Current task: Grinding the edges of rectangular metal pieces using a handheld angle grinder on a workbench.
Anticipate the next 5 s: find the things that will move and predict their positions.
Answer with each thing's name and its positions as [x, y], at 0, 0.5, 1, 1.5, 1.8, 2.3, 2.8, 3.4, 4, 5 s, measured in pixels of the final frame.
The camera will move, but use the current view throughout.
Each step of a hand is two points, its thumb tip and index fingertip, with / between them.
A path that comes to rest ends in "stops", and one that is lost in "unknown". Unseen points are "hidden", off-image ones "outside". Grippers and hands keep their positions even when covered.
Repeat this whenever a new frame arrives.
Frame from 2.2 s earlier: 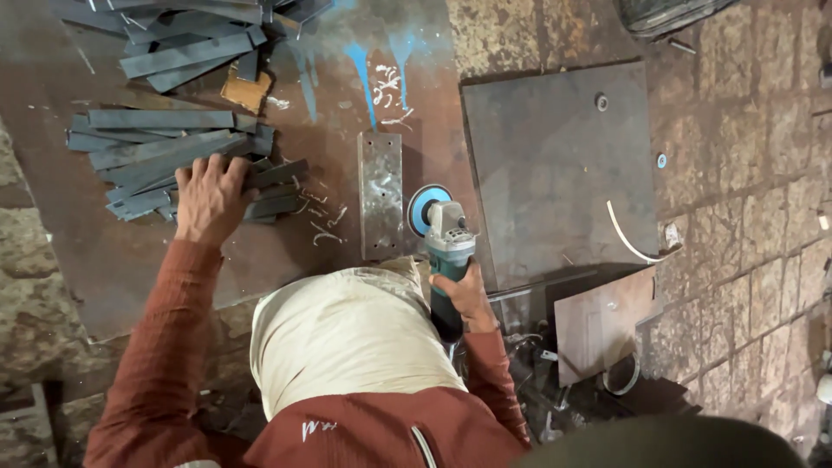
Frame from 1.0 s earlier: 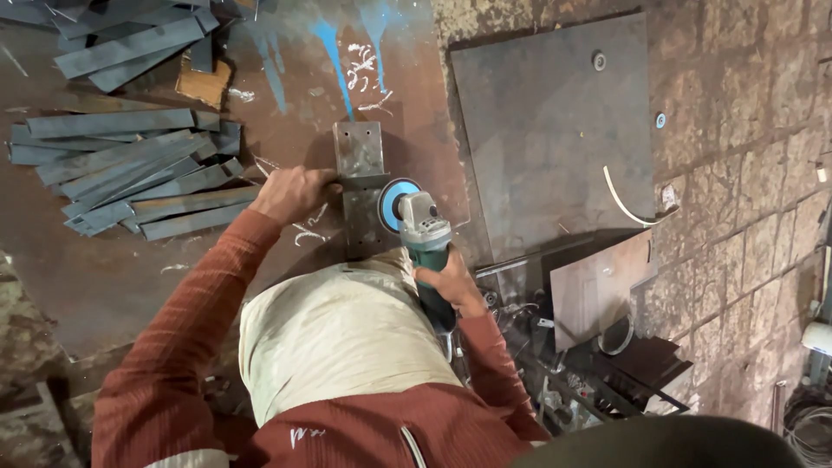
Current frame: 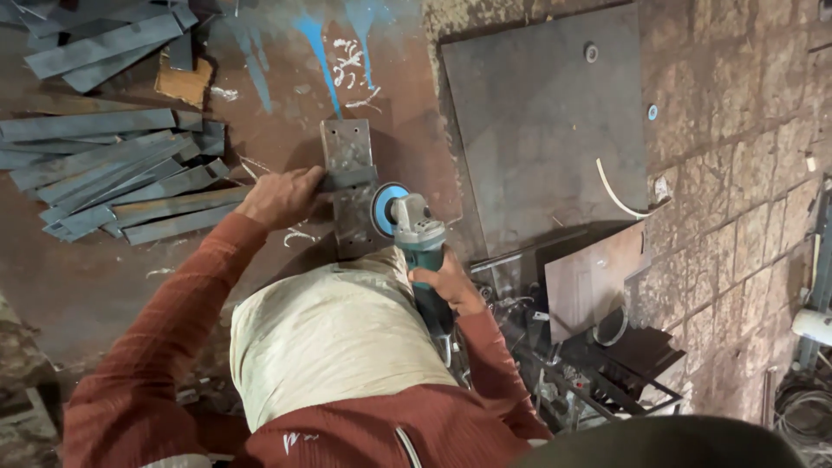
angle grinder with blue disc: [419, 244] [420, 233] [419, 230] [413, 230] [410, 233] [417, 228] [408, 228] [416, 239] [423, 231] [416, 219]
left hand: [327, 194]/[318, 176] [327, 190]/[317, 180] [323, 177]/[318, 171] [324, 179]/[324, 174] [324, 179]/[325, 177] [320, 180]/[313, 181] [320, 177]/[314, 176] [323, 191]/[315, 175] [321, 190]/[317, 181] [320, 198]/[320, 183]
right hand: [412, 275]/[415, 247] [411, 264]/[413, 239] [408, 259]/[413, 231] [404, 256]/[403, 231] [405, 260]/[402, 232] [408, 255]/[412, 227] [399, 256]/[401, 224] [406, 268]/[406, 242] [416, 260]/[414, 238] [408, 247]/[411, 221]

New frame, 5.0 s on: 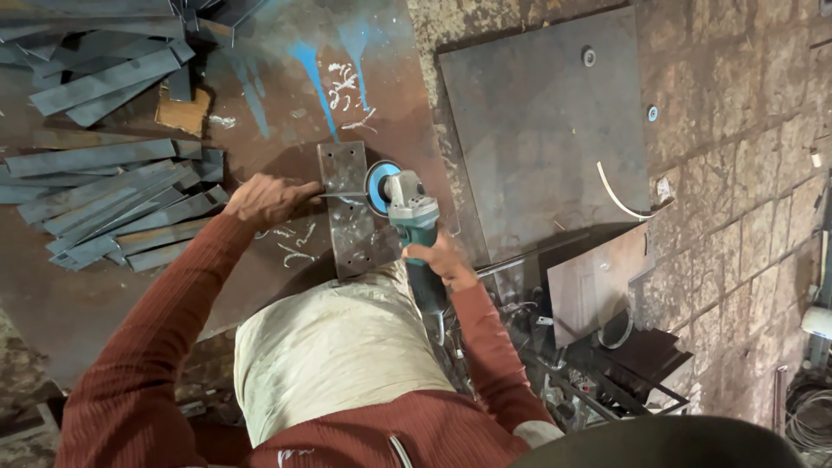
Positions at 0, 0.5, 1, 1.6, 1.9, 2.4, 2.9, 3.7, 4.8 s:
angle grinder with blue disc: [415, 224] [430, 236] [436, 241] [421, 244] [416, 235] [409, 234] [411, 238] [415, 235] [421, 233]
flat gray metal strip: [315, 195] [295, 164] [312, 187] [316, 177] [321, 181] [316, 184] [317, 179] stops
left hand: [319, 206]/[319, 191] [300, 181]/[307, 182] [315, 198]/[305, 186] [322, 184]/[318, 165] [324, 184]/[319, 176] [326, 185]/[322, 175] [324, 182]/[320, 172] [322, 182]/[319, 175] [316, 181]/[318, 168]
right hand: [407, 251]/[410, 226] [417, 263]/[420, 240] [421, 268]/[427, 245] [410, 271]/[414, 245] [407, 261]/[411, 234] [400, 259]/[399, 233] [402, 266]/[404, 241] [406, 266]/[409, 237] [411, 263]/[409, 239]

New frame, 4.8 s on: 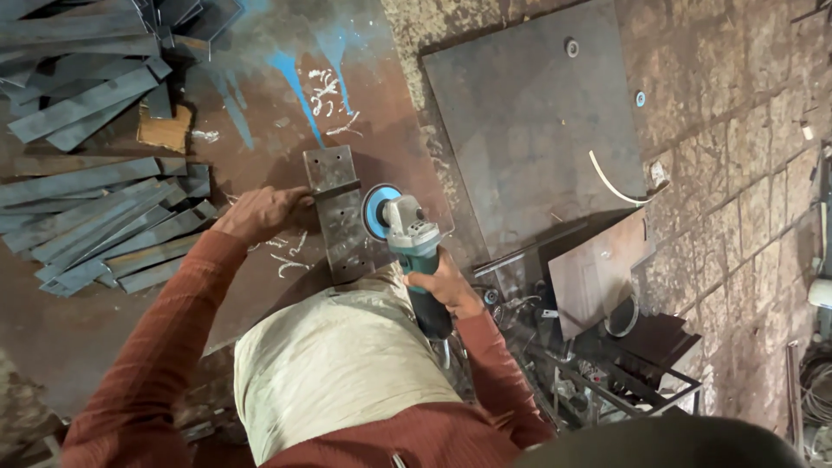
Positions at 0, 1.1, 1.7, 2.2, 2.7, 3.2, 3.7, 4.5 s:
angle grinder with blue disc: [415, 248] [408, 236] [408, 248] [410, 245] [415, 242] [410, 229] [414, 234] [435, 242]
flat gray metal strip: [308, 199] [306, 198] [307, 197] [308, 202] [307, 205] [306, 207] [302, 209] [65, 10]
left hand: [307, 203]/[308, 190] [308, 196]/[306, 193] [307, 197]/[305, 190] [312, 211]/[303, 198] [308, 211]/[305, 200] [308, 216]/[308, 204] [312, 218]/[299, 206] outside/[70, 6]
right hand: [407, 280]/[403, 255] [399, 266]/[400, 240] [401, 277]/[401, 252] [404, 276]/[402, 249] [411, 273]/[407, 249] [407, 258]/[406, 231] [405, 261]/[413, 234] [421, 267]/[430, 247]

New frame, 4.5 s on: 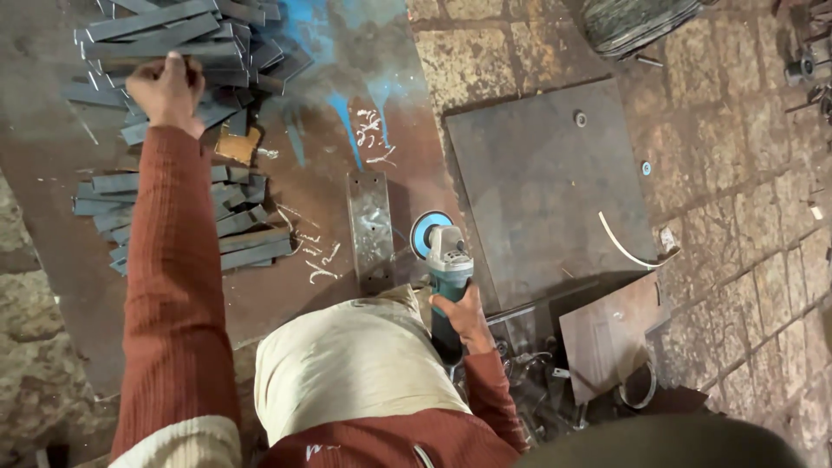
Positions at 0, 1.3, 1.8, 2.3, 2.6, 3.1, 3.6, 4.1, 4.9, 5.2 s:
angle grinder with blue disc: [447, 276] [441, 286] [444, 286] [451, 289] [443, 285] [424, 265] [421, 270] [429, 271] stops
flat gray metal strip: hidden [167, 208] [186, 192] [321, 195] [331, 207] [337, 219] stops
left hand: [176, 53]/[168, 62] [209, 226]/[190, 206] [217, 184]/[207, 175] [321, 201]/[318, 191] [328, 207]/[325, 201] [339, 223]/[338, 214] [340, 223]/[339, 214] [340, 224]/[329, 214] [334, 220]/[334, 214] [336, 221]/[332, 222]
right hand: [433, 297]/[442, 280] [425, 308]/[435, 286] [428, 309]/[437, 288] [436, 312]/[444, 293] [429, 309]/[433, 289] [415, 291]/[420, 268] [413, 295]/[420, 263] [422, 298]/[423, 279] [420, 299]/[425, 277] [418, 293]/[420, 270]

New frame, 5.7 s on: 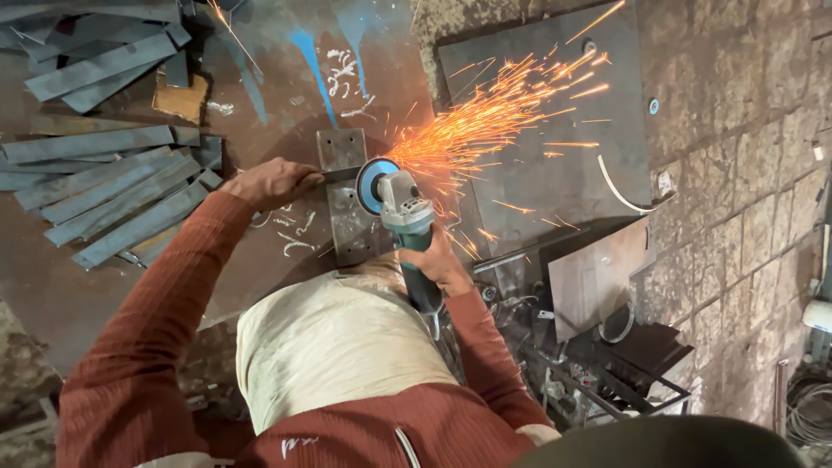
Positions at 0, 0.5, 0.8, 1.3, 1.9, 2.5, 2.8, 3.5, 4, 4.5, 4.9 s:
angle grinder with blue disc: [408, 225] [397, 233] [409, 236] [410, 226] [424, 239] [420, 229] [419, 221] [416, 212] [435, 233] [435, 241] [423, 243]
left hand: [321, 179]/[318, 181] [318, 178]/[317, 183] [317, 177]/[314, 181] [316, 180]/[315, 181] [320, 188]/[312, 173] [319, 184]/[317, 173] [314, 185]/[319, 171] [319, 190]/[313, 178] [315, 193]/[324, 200] [319, 195]/[308, 180] [326, 184]/[323, 175]
right hand: [399, 254]/[402, 224] [392, 263]/[401, 221] [404, 266]/[404, 237] [399, 255]/[406, 225] [413, 268]/[416, 242] [410, 259]/[409, 233] [414, 253]/[410, 225] [408, 239]/[407, 219] [422, 258]/[431, 229] [421, 271]/[423, 247] [414, 271]/[416, 249]

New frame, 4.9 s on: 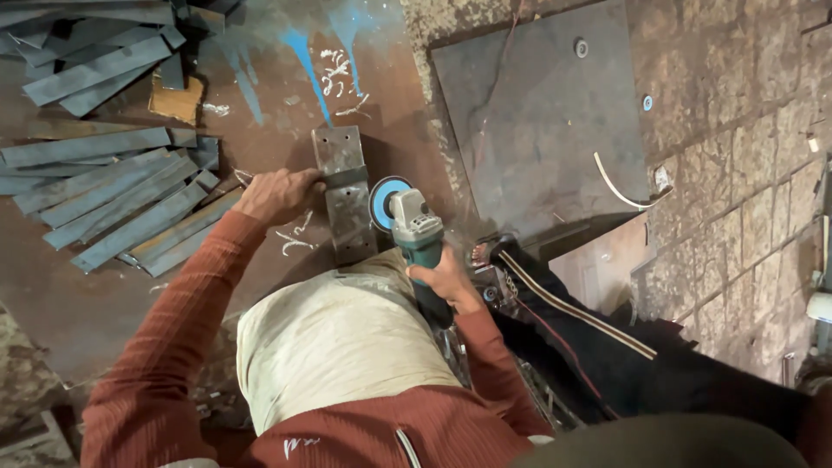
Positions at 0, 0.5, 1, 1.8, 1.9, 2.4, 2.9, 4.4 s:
angle grinder with blue disc: [419, 242] [405, 230] [409, 234] [432, 218] [428, 215] [415, 223] [396, 224] [423, 176]
left hand: [320, 185]/[317, 177] [322, 190]/[318, 182] [321, 191]/[317, 185] [388, 240]/[390, 229] [395, 231]/[408, 228] [405, 247]/[403, 228] [402, 238]/[406, 246] [322, 239]/[321, 253]
right hand: [410, 269]/[412, 248] [397, 257]/[402, 238] [404, 261]/[400, 240] [419, 246]/[419, 227] [414, 245]/[413, 227] [408, 250]/[409, 227] [397, 253]/[409, 214] [412, 203]/[429, 185]

